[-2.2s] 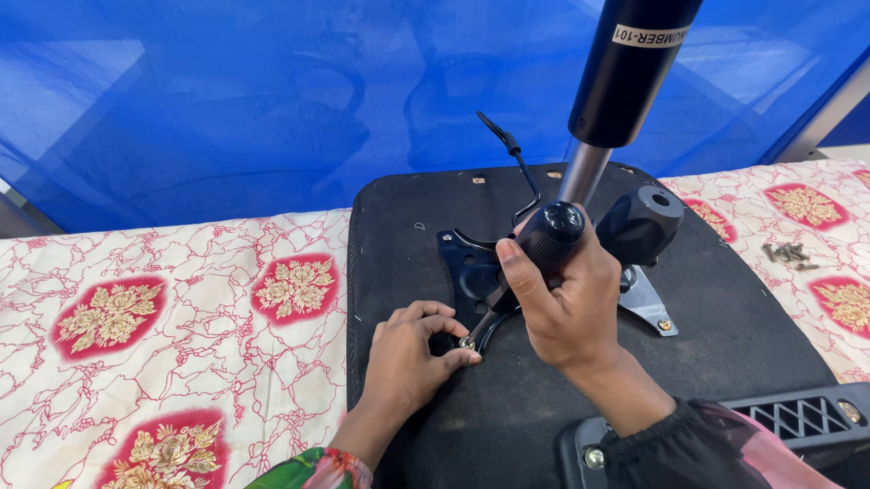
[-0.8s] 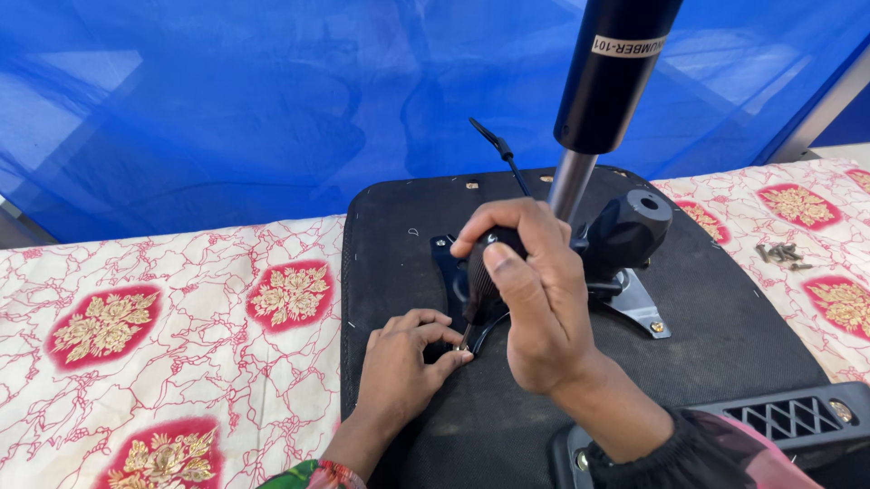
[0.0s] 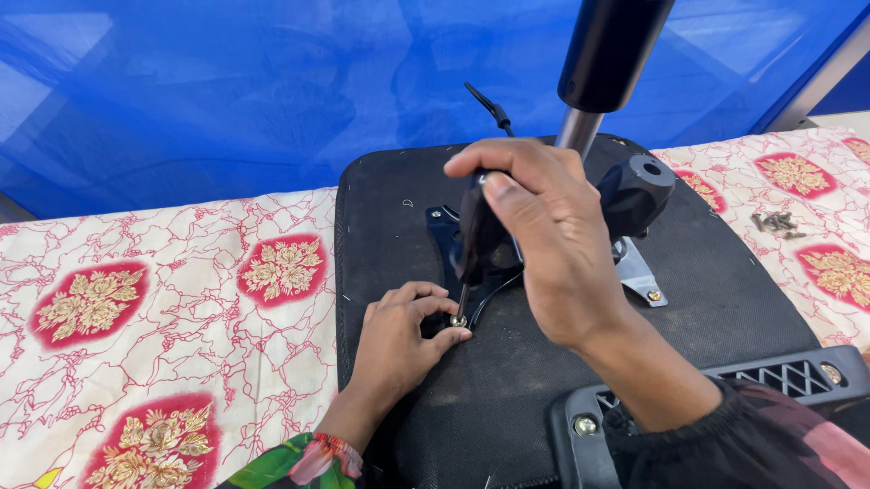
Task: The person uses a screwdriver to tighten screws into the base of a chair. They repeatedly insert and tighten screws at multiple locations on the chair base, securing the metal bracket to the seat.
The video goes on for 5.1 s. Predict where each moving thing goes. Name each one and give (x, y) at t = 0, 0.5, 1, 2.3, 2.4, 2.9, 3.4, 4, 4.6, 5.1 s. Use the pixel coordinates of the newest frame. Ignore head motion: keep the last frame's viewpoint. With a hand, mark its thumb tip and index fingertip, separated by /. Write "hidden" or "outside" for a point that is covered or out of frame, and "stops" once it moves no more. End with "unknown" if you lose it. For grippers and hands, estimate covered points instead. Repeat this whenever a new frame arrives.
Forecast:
right hand: (471, 191)/(452, 178) (492, 184)/(451, 181) (503, 183)/(473, 153) (459, 177)/(455, 165) (472, 175)/(448, 154) (431, 191)/(433, 159) (450, 182)/(437, 153) (471, 184)/(448, 154) (470, 169)/(442, 136) (463, 173)/(441, 137)

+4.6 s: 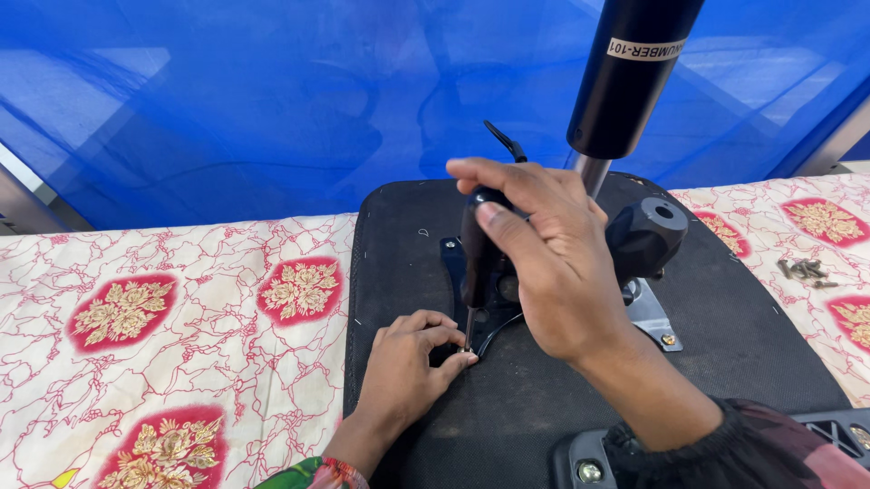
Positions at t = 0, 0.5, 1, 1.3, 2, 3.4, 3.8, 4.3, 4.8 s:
black-handled screwdriver: (477, 268) (476, 264) (483, 268) (481, 268) (479, 270) (476, 268) (494, 265) (502, 267) (492, 272)
right hand: (480, 205)/(456, 172) (474, 208)/(455, 172) (464, 204)/(463, 172) (495, 209)/(457, 185) (474, 204)/(464, 185) (462, 213)/(464, 177) (503, 200)/(489, 187) (503, 192)/(497, 181) (477, 211)/(471, 191)

